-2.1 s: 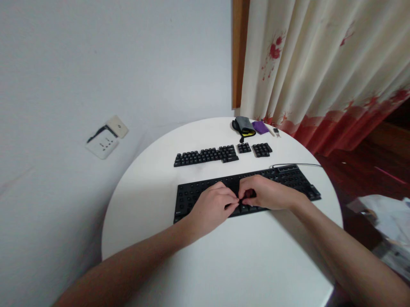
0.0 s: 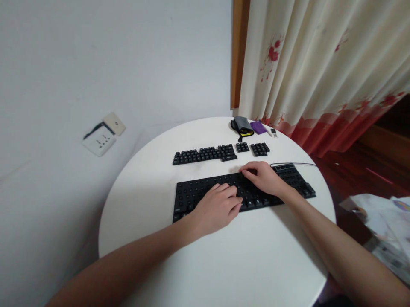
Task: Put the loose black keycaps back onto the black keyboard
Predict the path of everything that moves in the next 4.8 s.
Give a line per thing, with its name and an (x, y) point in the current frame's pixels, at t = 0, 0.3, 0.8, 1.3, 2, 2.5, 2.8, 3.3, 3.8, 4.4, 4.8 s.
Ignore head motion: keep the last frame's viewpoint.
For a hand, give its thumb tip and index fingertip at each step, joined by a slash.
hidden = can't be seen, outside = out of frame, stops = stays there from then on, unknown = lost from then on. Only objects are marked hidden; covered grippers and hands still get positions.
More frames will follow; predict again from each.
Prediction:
black keycap: hidden hidden hidden hidden (227, 163) (249, 189) (248, 194) (251, 199) hidden hidden hidden
black keycap: hidden hidden hidden hidden (231, 163) (244, 157) (244, 158) (242, 160) (242, 162) (255, 186) (256, 195)
left hand: (241, 204)/(242, 204) (242, 205)/(243, 204) (237, 194)/(240, 192) (219, 161)/(220, 159) (225, 164)/(225, 164) (249, 190)/(251, 189) (248, 195)/(252, 196) (252, 200)/(253, 200) (251, 199)/(254, 198) (248, 198)/(252, 200) (247, 198)/(251, 200)
right hand: (244, 172)/(239, 173) (244, 173)/(238, 174) (243, 173)/(238, 175) (242, 163)/(237, 158) (234, 162)/(233, 164) (248, 160)/(246, 158) (247, 161)/(246, 160) (246, 163)/(245, 162) (246, 164)/(244, 164) (261, 188)/(259, 188) (260, 194)/(257, 197)

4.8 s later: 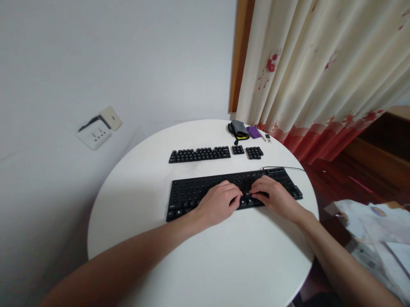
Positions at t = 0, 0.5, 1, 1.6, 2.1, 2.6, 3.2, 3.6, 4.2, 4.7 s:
black keycap: hidden hidden hidden hidden hidden (251, 156) (254, 162) (282, 186) (282, 191) hidden
black keycap: hidden hidden hidden hidden hidden (255, 156) (259, 160) (287, 173) (287, 185) (287, 187)
left hand: (240, 197)/(244, 200) (246, 204)/(250, 197) (246, 204)/(250, 197) (246, 203)/(249, 197) (243, 179)/(246, 176) (251, 158)/(252, 156) (253, 162)/(254, 162) (283, 185)/(284, 186) (283, 188)/(283, 191) (287, 193)/(283, 194)
right hand: (252, 194)/(250, 196) (256, 201)/(249, 197) (261, 198)/(255, 195) (261, 196)/(256, 195) (271, 171)/(264, 167) (257, 157)/(253, 157) (260, 160)/(258, 161) (289, 174)/(287, 175) (290, 186)/(287, 190) (291, 190)/(286, 193)

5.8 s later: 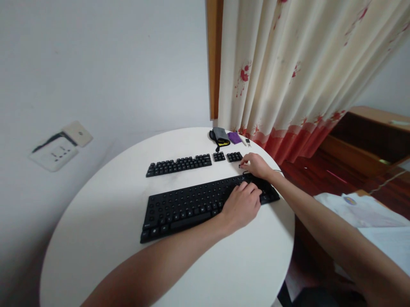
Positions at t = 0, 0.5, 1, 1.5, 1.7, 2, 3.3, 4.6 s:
black keycap: (241, 166) (271, 188) (270, 190) hidden hidden hidden hidden hidden
left hand: (260, 198)/(263, 195) (265, 202)/(266, 193) (265, 202)/(266, 193) (261, 199)/(262, 199) (253, 189)/(256, 189) (206, 183)/(211, 185) (134, 223)/(142, 214) (144, 184)/(148, 174)
right hand: (241, 166)/(241, 166) (271, 190)/(271, 189) (272, 193)/(269, 196) (266, 200)/(261, 197) (278, 194)/(271, 191) (260, 198)/(255, 195) (217, 209)/(211, 206) (157, 180)/(154, 173)

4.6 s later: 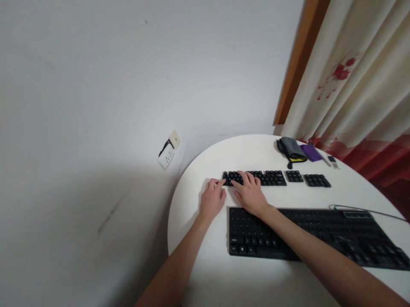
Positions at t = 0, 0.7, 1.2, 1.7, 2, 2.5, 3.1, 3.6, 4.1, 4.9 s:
black keycap: (225, 183) (227, 190) (227, 190) (225, 211) (233, 227) (237, 230) (239, 231) (241, 232) hidden hidden
black keycap: (230, 183) (231, 193) (238, 194) (251, 209) (252, 218) (248, 228) (245, 232) (245, 232) hidden hidden
left hand: (223, 190)/(225, 181) (225, 192)/(228, 189) (225, 191)/(228, 189) (222, 213)/(223, 211) (232, 227)/(234, 225) (235, 231)/(239, 231) (235, 235)/(243, 230) (235, 236)/(244, 231) (240, 251)/(243, 232) (238, 251)/(236, 224)
right hand: (236, 190)/(232, 182) (233, 193)/(231, 196) (239, 193)/(238, 195) (253, 210)/(252, 211) (255, 219)/(253, 219) (250, 231)/(247, 231) (246, 236)/(243, 237) (246, 236)/(244, 238) (247, 236)/(245, 238) (250, 234)/(245, 232)

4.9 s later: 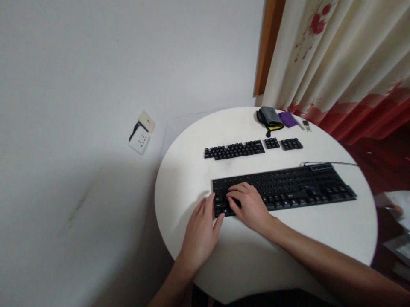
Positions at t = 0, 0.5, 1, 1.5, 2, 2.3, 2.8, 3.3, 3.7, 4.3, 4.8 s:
black keycap: hidden hidden hidden hidden hidden hidden (217, 159) (216, 159) (217, 164) (229, 170) (231, 176)
black keycap: hidden hidden hidden hidden (219, 158) (220, 160) (219, 168) (230, 172) (242, 181) stops
left hand: (221, 214)/(217, 193) (224, 215)/(223, 198) (215, 175)/(212, 165) (214, 164)/(214, 160) (216, 168)/(216, 156) (217, 168)/(218, 159) (213, 164)/(217, 159) (217, 164)/(218, 158) (219, 165)/(220, 163) (229, 173)/(228, 168) (233, 178)/(232, 174)
right hand: (230, 198)/(226, 198) (236, 201)/(224, 200) (236, 199)/(224, 197) (236, 184)/(228, 180) (225, 163)/(223, 159) (225, 163)/(223, 162) (221, 165)/(220, 163) (229, 176)/(229, 172) (244, 184)/(238, 178) (245, 186)/(243, 182) (246, 184)/(243, 175)

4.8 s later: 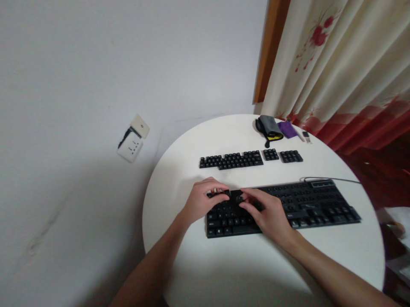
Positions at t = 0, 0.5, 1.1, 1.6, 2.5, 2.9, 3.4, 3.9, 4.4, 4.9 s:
black keycap: (227, 193) (228, 197) (231, 200) (228, 211) stops
black keycap: (242, 198) (241, 199) (241, 198) (242, 198) (232, 214) (232, 214) (232, 214) (233, 211) (233, 216) (234, 216)
left hand: (229, 196)/(229, 191) (230, 204)/(229, 194) (233, 209)/(235, 195) (229, 217)/(231, 211) (230, 221)/(228, 215) (230, 218)/(229, 215) (228, 213)/(230, 216) (228, 213)/(231, 215) (228, 214)/(230, 216) (226, 211)/(228, 213)
right hand: (243, 204)/(240, 192) (244, 205)/(242, 197) (245, 205)/(241, 195) (246, 202)/(242, 196) (235, 216)/(232, 217) (235, 217)/(231, 220) (235, 216)/(232, 222) (236, 214)/(233, 218) (235, 219)/(234, 223) (237, 215)/(236, 220)

